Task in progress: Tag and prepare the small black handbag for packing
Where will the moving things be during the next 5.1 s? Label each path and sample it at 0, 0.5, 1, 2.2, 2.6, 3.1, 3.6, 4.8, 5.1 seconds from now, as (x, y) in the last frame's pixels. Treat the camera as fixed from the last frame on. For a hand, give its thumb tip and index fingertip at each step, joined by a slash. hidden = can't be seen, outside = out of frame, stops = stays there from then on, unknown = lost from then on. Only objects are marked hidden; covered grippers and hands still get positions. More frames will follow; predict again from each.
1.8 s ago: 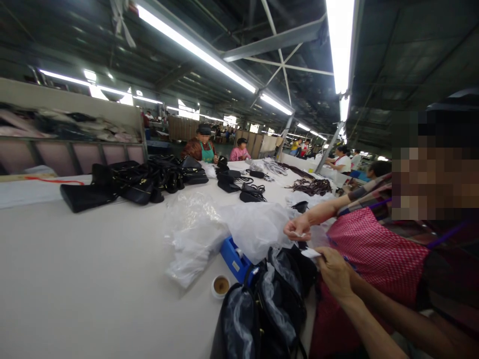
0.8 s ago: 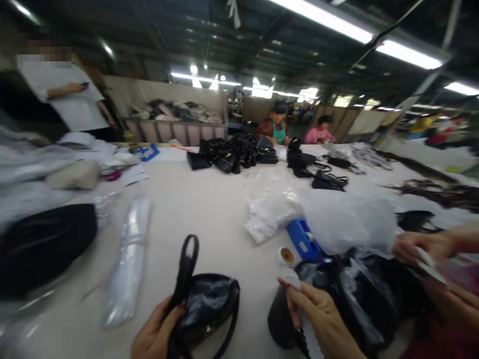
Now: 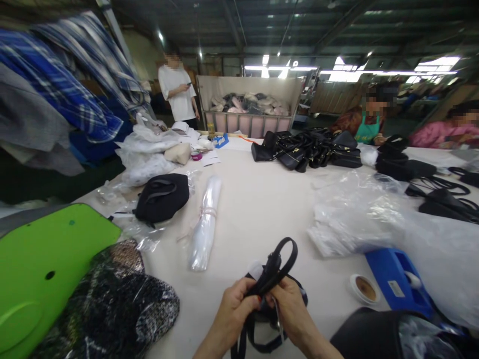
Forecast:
small black handbag: (271, 302) (268, 301) (269, 302) (267, 305) (268, 304) (268, 302) (267, 305) (275, 297) (280, 294)
white paper strip: (257, 273) (258, 284) (260, 287) (265, 289) (266, 290) (264, 282) (269, 299) (256, 295) (252, 294)
left hand: (259, 299)/(261, 291) (260, 293)/(259, 285) (261, 292)/(256, 287) (261, 296)/(259, 278) (262, 297)/(260, 278) (260, 298)/(264, 282) (259, 302)/(262, 287) unknown
right hand: (263, 275)/(265, 288) (262, 290)/(263, 294) (269, 301)/(268, 301) (267, 290)/(274, 307) (268, 289)/(276, 303) (264, 287)/(268, 301) (265, 278)/(262, 286) (250, 296)/(239, 297) (266, 317)/(254, 304)

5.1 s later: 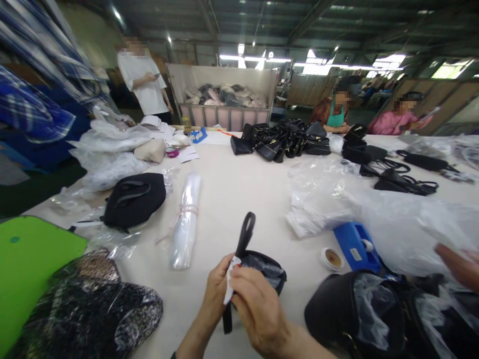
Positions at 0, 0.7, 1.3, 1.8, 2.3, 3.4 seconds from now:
small black handbag: (257, 275) (254, 281) (255, 282) (252, 278) (250, 268) (249, 279)
white paper strip: (231, 279) (240, 292) (257, 298) hidden hidden hidden
left hand: (238, 263)/(240, 263) (248, 280)/(254, 273) (246, 281)/(249, 283) (247, 281)/(252, 280) (247, 278)/(250, 281) (229, 292)/(236, 282)
right hand: (242, 297)/(230, 287) (259, 294)/(249, 299) (265, 300)/(255, 296) (268, 292)/(262, 285) (258, 283)/(251, 269) (250, 271)/(247, 272)

